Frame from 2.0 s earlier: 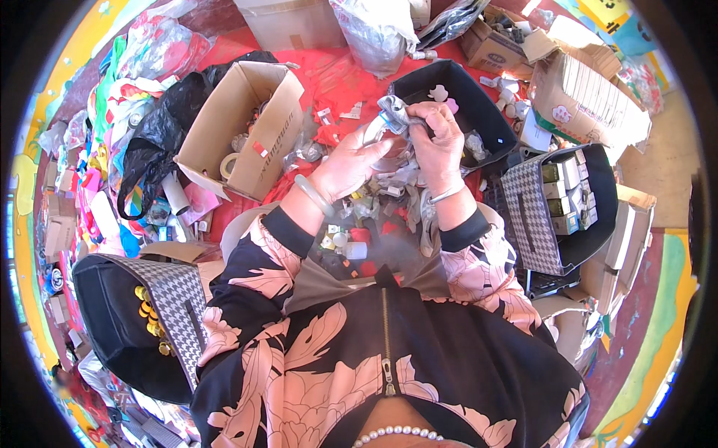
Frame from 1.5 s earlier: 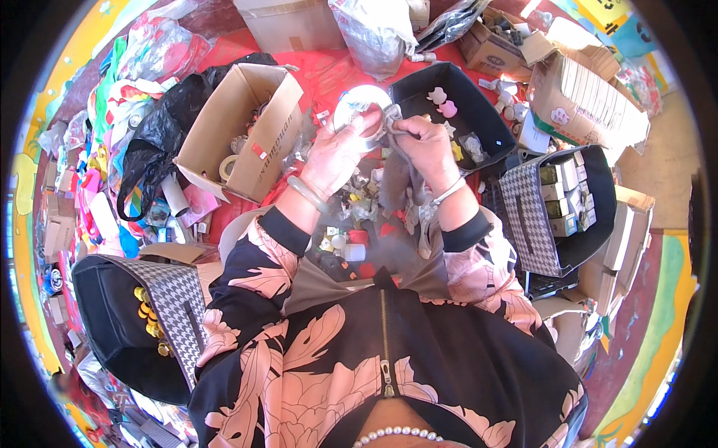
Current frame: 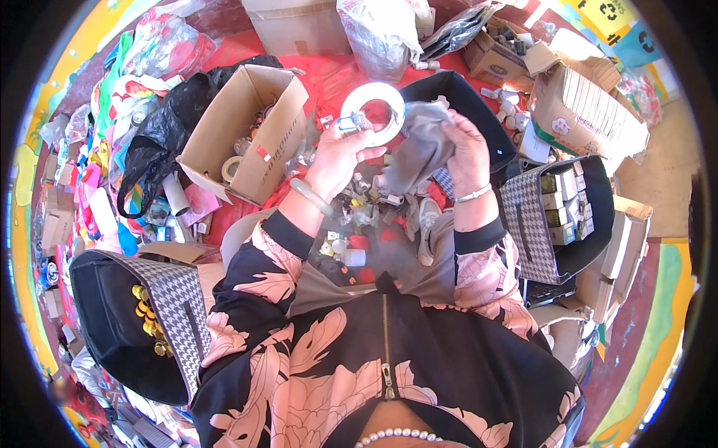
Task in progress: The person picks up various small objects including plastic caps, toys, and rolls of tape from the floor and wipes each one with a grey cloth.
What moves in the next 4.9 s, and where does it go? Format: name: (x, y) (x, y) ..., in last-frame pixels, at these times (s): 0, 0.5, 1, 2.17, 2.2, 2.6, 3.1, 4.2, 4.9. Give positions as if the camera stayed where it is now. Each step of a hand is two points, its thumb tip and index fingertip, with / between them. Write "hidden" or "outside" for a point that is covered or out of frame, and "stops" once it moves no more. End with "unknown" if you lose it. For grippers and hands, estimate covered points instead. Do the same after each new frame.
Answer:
grey cloth: (420, 146) (415, 174) (390, 178) (453, 159) (452, 159) (442, 168) (429, 171) (437, 157) (328, 124)
white tape roll: (372, 114) (390, 145) (375, 182) hidden hidden (234, 167) stops
round shiny ornate lid: (311, 157) (311, 157) (311, 157) (311, 157) (311, 157) (311, 157) hidden (343, 113) (359, 87)
left hand: (367, 130)/(369, 124) (380, 160)/(389, 150) (380, 195)/(391, 183) (240, 118)/(242, 116) (249, 116)/(251, 115) (306, 171)/(298, 161) (316, 185)/(310, 183) (321, 106)/(335, 94) (322, 97)/(361, 83)
right hand: (442, 125)/(441, 113) (420, 137)/(416, 122) (396, 167)/(384, 154) (489, 126)/(486, 120) (488, 127)/(486, 120) (471, 138)/(465, 126) (460, 145)/(454, 133) (489, 130)/(473, 118) (340, 139)/(341, 88)

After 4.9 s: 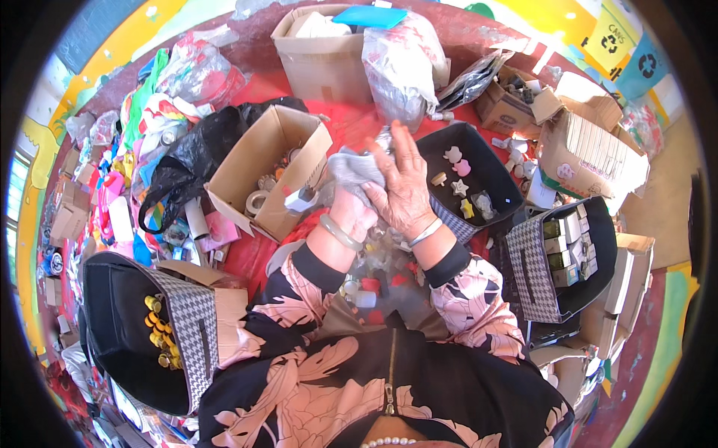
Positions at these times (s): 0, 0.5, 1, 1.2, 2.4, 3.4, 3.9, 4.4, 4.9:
grey cloth: (355, 172) (433, 140) (431, 156) (401, 142) (421, 176) (419, 157) (417, 161) (414, 174) (453, 157)
round shiny ornate lid: (383, 141) (423, 172) (373, 147) (382, 160) (404, 152) (396, 162) (393, 171) (393, 160) (383, 151)
left hand: (350, 147)/(385, 137) (399, 150)/(421, 151) (336, 130)/(373, 120) (363, 138)/(386, 131) (410, 167)/(411, 151) (397, 158)/(395, 145) (392, 156)/(397, 146) (388, 149)/(389, 141) (354, 137)/(378, 132)
right hand: (364, 186)/(368, 141) (447, 133)/(437, 131) (441, 133)/(423, 128) (393, 150)/(399, 135) (435, 144)/(428, 141) (416, 148)/(415, 139) (416, 151)/(413, 141) (421, 145)/(414, 143) (471, 127)/(462, 129)

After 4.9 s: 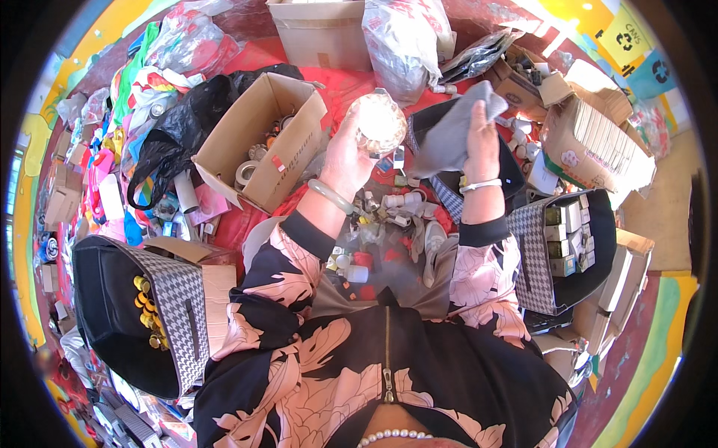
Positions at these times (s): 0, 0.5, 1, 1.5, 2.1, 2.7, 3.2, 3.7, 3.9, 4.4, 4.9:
grey cloth: (454, 132) (383, 112) (375, 156) (373, 118) (432, 126) (368, 108) (433, 134) (396, 143) (414, 139) (405, 147) (405, 132)
round shiny ornate lid: (378, 123) (378, 146) (364, 121) (362, 124) (358, 127) (363, 130) (367, 133) (378, 135) (369, 132) (377, 139) (377, 137)
left hand: (346, 107)/(374, 102) (357, 117)/(391, 113) (330, 109)/(363, 106) (348, 113)/(369, 110) (324, 105)/(357, 99) (364, 125)/(387, 124) (337, 112)/(370, 111) (357, 120)/(379, 118) (342, 112)/(367, 108) (370, 120)/(382, 115) (358, 119)/(376, 118)
right hand: (476, 101)/(465, 103) (396, 129)/(399, 109) (398, 161)/(385, 144) (376, 139)/(379, 123) (436, 117)/(437, 97) (387, 124)/(391, 105) (441, 111)/(425, 115) (410, 119)/(400, 120) (439, 109)/(421, 109) (404, 127)/(404, 118) (416, 117)/(410, 116)

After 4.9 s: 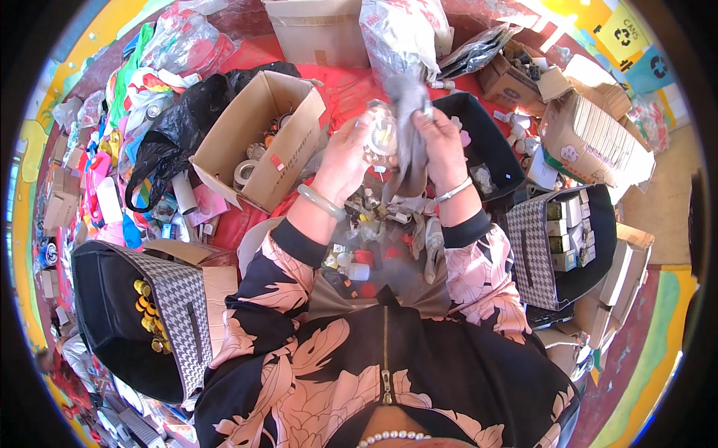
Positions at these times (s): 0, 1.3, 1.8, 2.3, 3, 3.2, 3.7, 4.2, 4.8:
grey cloth: (409, 129) (435, 148) (461, 152) (494, 162) (495, 171) (496, 174) (492, 181) (483, 181) (472, 179)
round shiny ornate lid: (380, 133) (230, 122) (257, 153) hidden hidden hidden hidden hidden hidden
left hand: (362, 116)/(380, 114) (214, 123)/(218, 117) (240, 143)/(235, 144) (360, 159)/(358, 157) (387, 258)/(389, 255) (383, 247)/(382, 245) (365, 211)/(368, 199) (366, 223)/(374, 213) (356, 219)/(361, 209)
right hand: (420, 113)/(414, 112) (464, 111)/(450, 109) (496, 117)/(484, 112) (535, 135)/(524, 125) unknown

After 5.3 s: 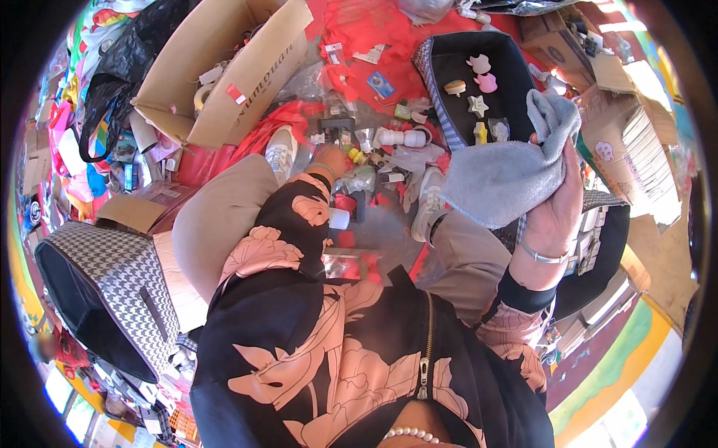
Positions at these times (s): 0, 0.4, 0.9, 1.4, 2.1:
grey cloth: (507, 174) (508, 179) (543, 149) (433, 129) (429, 153)
small yellow toy: (356, 155) (369, 140) (399, 108) hidden hidden
left hand: (342, 166)/(344, 159) (353, 171)/(353, 161) (383, 109)/(392, 107) (418, 130)/(438, 119) (417, 151)/(425, 140)
right hand: (569, 141)/(553, 122) (569, 146)/(553, 127) (602, 145)/(575, 115) (449, 126)/(449, 97) (455, 96)/(452, 86)

